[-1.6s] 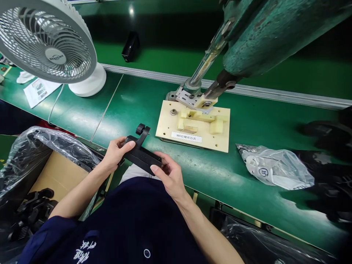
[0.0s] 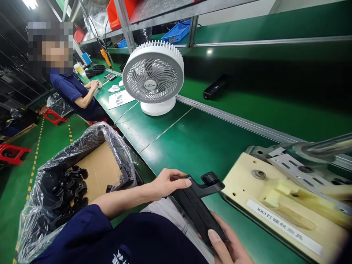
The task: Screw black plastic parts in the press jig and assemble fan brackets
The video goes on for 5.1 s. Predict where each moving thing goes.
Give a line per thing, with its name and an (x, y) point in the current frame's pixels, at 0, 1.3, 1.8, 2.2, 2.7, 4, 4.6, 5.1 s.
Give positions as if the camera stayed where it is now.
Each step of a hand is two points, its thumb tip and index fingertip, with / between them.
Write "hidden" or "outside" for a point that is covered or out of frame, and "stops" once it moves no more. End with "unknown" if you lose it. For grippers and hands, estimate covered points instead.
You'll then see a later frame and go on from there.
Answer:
black rectangular plastic bracket body: (197, 210) (211, 211) (218, 216) (217, 212) (202, 200) (223, 209) (219, 207) (217, 207)
black knob with screw: (210, 178) (242, 199) (264, 214) (272, 224) (248, 211) outside (267, 260) (268, 263)
left hand: (194, 181)/(190, 181) (193, 190)/(194, 187) (189, 191)/(191, 183) (205, 213)/(203, 190) (201, 201)/(201, 186) (201, 212)/(196, 181) (200, 207)/(198, 192) (204, 208)/(198, 200)
right hand: (209, 225)/(206, 210) (216, 222)/(207, 213) (221, 235)/(210, 218) (211, 228)/(210, 215) (217, 241)/(213, 220) outside/(249, 226) (299, 259)/(243, 223) (284, 247)/(239, 229)

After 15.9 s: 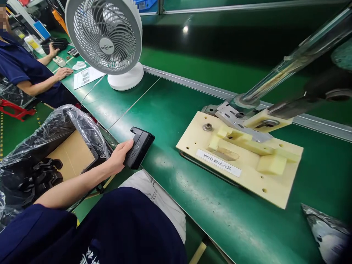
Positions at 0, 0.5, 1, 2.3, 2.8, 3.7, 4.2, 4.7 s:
black rectangular plastic bracket body: (139, 147) (143, 149) (152, 157) (155, 128) stops
black knob with screw: hidden hidden outside hidden hidden (145, 197) (153, 199) (160, 199)
curved black plastic clamp piece: hidden hidden hidden (81, 167) (82, 170) (128, 183) (148, 188) (159, 186)
left hand: (134, 136)/(136, 148) (141, 134)/(152, 143) (146, 149)/(152, 149) (42, 145)/(41, 145) (86, 165)/(87, 165) (135, 182)/(136, 186) (144, 202)/(160, 175) (147, 197)/(154, 170)

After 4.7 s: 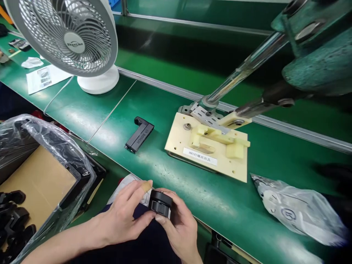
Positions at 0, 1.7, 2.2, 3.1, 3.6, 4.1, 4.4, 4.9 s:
black knob with screw: (161, 209) hidden hidden (189, 174) stops
curved black plastic clamp piece: (161, 199) hidden hidden (196, 187) stops
left hand: (148, 211)/(152, 183) (49, 122)/(31, 112) (61, 121)/(39, 111) (83, 139)/(74, 134) (92, 137)/(88, 134) (87, 132)/(81, 134) (91, 137)/(86, 134) (107, 161)/(97, 150)

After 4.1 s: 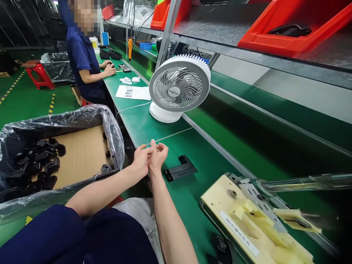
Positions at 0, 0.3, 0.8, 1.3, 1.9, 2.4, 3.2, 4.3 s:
black rectangular plastic bracket body: (181, 170) (181, 170) (181, 170) (181, 170) (181, 170) (187, 172) (181, 184) (197, 190)
black knob with screw: (220, 243) (220, 243) (220, 243) (220, 243) (225, 254) (216, 256) outside (261, 242)
curved black plastic clamp piece: (224, 253) (224, 253) (224, 253) (224, 253) outside outside outside (289, 261)
left hand: (155, 148)/(147, 145) (157, 153)/(150, 147) (155, 176)/(150, 164) (159, 181)/(157, 167) (159, 196)/(167, 187) (185, 181)/(184, 166) (183, 189)/(179, 174) (227, 233)/(241, 224)
right hand: (153, 138)/(158, 143) (157, 143)/(158, 147) (159, 217)/(158, 211) unknown

